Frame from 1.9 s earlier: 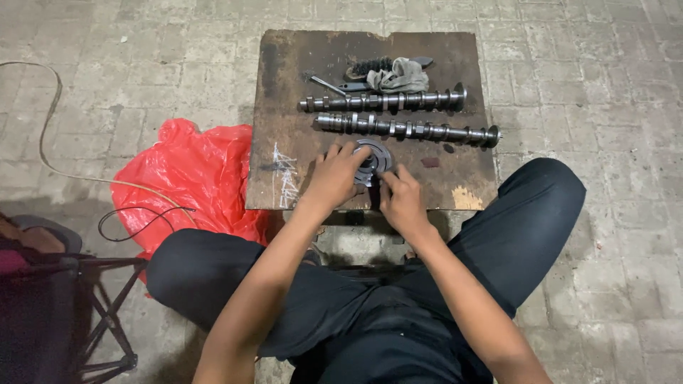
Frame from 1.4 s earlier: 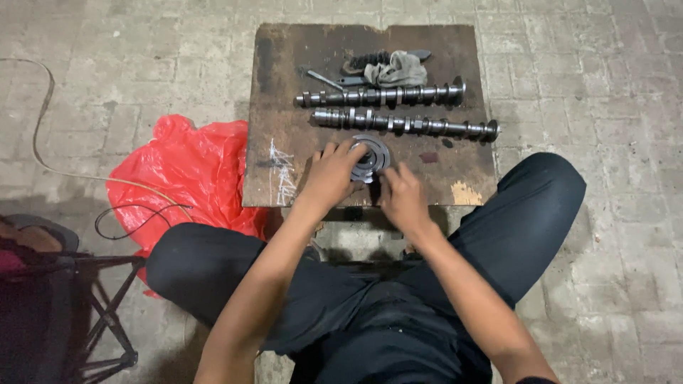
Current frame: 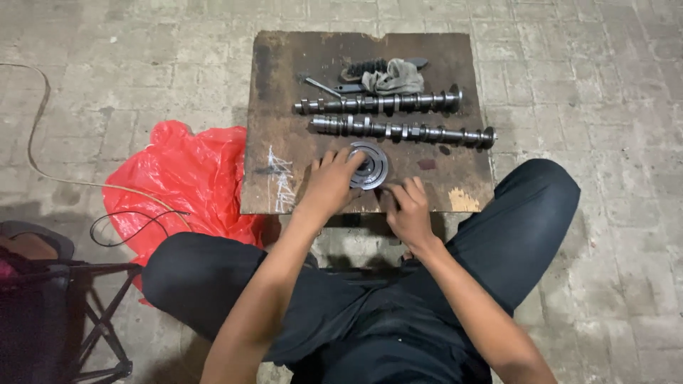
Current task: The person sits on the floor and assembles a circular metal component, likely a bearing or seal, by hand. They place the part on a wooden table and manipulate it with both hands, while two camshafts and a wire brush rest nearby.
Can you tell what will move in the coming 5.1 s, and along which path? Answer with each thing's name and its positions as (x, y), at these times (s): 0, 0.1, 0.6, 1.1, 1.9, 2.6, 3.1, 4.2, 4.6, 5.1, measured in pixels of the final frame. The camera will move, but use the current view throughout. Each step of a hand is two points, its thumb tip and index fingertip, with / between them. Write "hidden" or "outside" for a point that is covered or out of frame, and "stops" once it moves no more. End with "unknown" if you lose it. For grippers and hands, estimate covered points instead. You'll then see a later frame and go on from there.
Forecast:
left hand: (358, 193)/(361, 161) (361, 192)/(362, 161) (380, 185)/(380, 177) (384, 179)/(387, 179) (378, 181)/(382, 180) (377, 190)/(377, 185) (378, 182)/(377, 179) (360, 191)/(368, 150) stops
right hand: (387, 190)/(383, 190) (394, 185)/(391, 185) (390, 182)/(393, 170) (390, 183)/(394, 172) (387, 180)/(390, 178) (389, 185)/(388, 188) (393, 183)/(393, 187) (388, 178)/(381, 176) stops

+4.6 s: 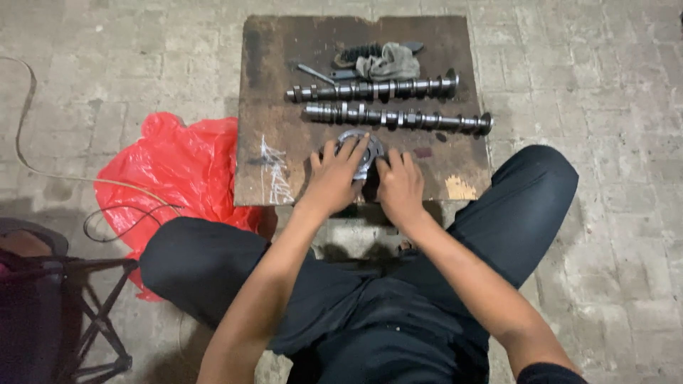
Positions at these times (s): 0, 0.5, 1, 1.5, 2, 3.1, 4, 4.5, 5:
left hand: (359, 182)/(365, 140) (363, 183)/(366, 140) (361, 186)/(366, 140) (358, 190)/(364, 139) (356, 176)/(364, 138) (353, 191)/(364, 139) (341, 198)/(363, 144) (338, 198)/(362, 145) (344, 203)/(363, 150)
right hand: (386, 167)/(381, 167) (388, 167)/(380, 163) (387, 170)/(376, 168) (385, 178)/(371, 169) (384, 178)/(372, 169) (390, 173)/(379, 160) (380, 165)/(382, 169) (376, 170)/(382, 175) (373, 182)/(377, 184)

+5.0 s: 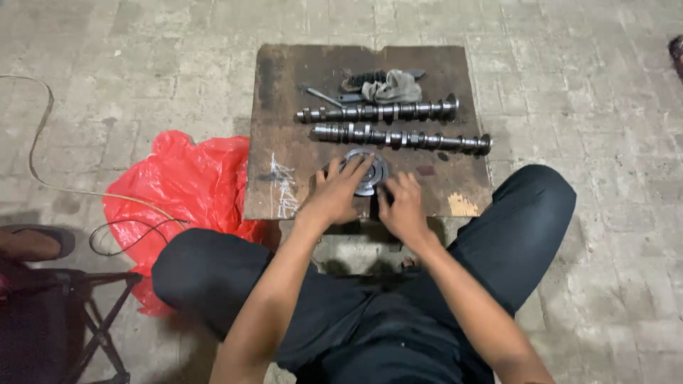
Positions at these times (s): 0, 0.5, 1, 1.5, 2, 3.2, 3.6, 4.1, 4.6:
small piece of sandpaper: hidden hidden (414, 155) (395, 172) (393, 169) (393, 177) (388, 183) (388, 181) (387, 186)
left hand: (350, 211)/(369, 160) (370, 178)/(372, 166) (373, 181)/(361, 168) (379, 175)/(369, 163) stops
right hand: (379, 191)/(382, 193) (408, 170)/(411, 160) (417, 157)/(421, 147) (404, 176)/(400, 168) (399, 180)/(394, 174) (396, 184)/(400, 182) (395, 192)/(399, 190) (395, 184)/(401, 184) (396, 192)/(395, 189)

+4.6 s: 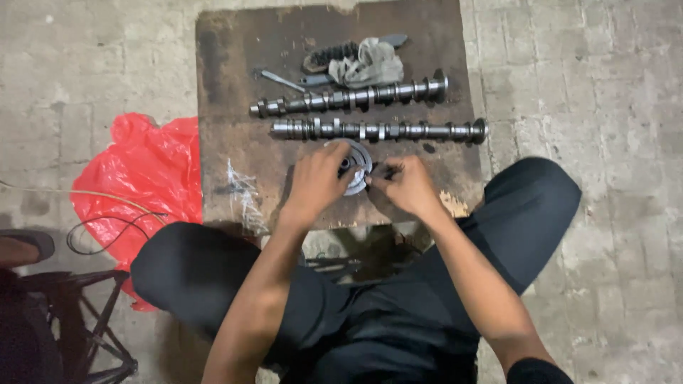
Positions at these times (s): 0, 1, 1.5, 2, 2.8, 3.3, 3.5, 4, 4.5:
right hand: (378, 183)/(376, 179) (366, 183)/(372, 176) (365, 188)/(370, 182) (368, 182)/(368, 179) (370, 182)/(374, 177) (371, 185)/(374, 181) (370, 178)/(376, 173) (372, 182)/(377, 179) (372, 187)/(374, 182)

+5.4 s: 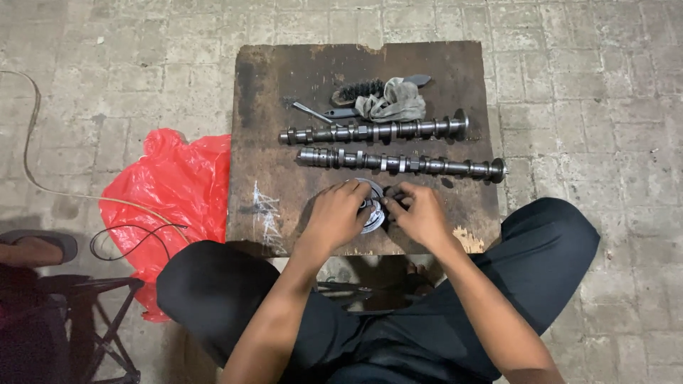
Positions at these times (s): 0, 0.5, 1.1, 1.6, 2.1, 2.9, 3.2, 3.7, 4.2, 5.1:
small piece of sandpaper: (383, 198) (380, 191) (380, 188) (380, 189) (380, 192) (387, 200) (386, 203) (381, 205) (398, 210) (402, 212)
right hand: (392, 203)/(389, 199) (386, 195)/(388, 190) (385, 194)/(385, 190) (386, 195)/(386, 191) (389, 197)/(391, 199) (387, 208)/(402, 193) (389, 208)/(396, 206) (386, 210)/(395, 216) (403, 214)/(412, 209) (405, 214)/(406, 206)

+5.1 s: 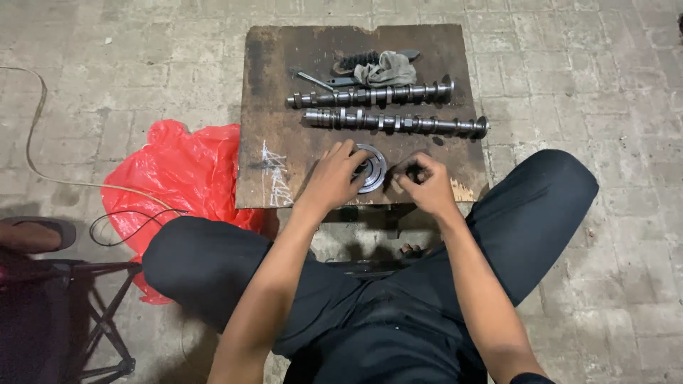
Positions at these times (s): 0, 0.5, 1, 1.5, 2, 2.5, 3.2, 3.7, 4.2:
small piece of sandpaper: (396, 176) (380, 171) (379, 157) (378, 162) (377, 168) (379, 172) (383, 166) (378, 165) (375, 168)
left hand: (364, 175)/(368, 162) (363, 178)/(362, 156) (365, 176)/(357, 164) (365, 177)/(357, 165) (364, 176)/(357, 164) (363, 175)/(359, 159) (360, 202)/(357, 160) (353, 201)/(357, 156) (353, 199)/(356, 156)
right hand: (399, 178)/(399, 170) (387, 177)/(386, 168) (385, 162)/(384, 155) (382, 165)/(390, 157) (385, 167)/(387, 167) (384, 176)/(391, 171) (388, 169)/(391, 168) (382, 167)/(388, 166) (381, 171)/(383, 169)

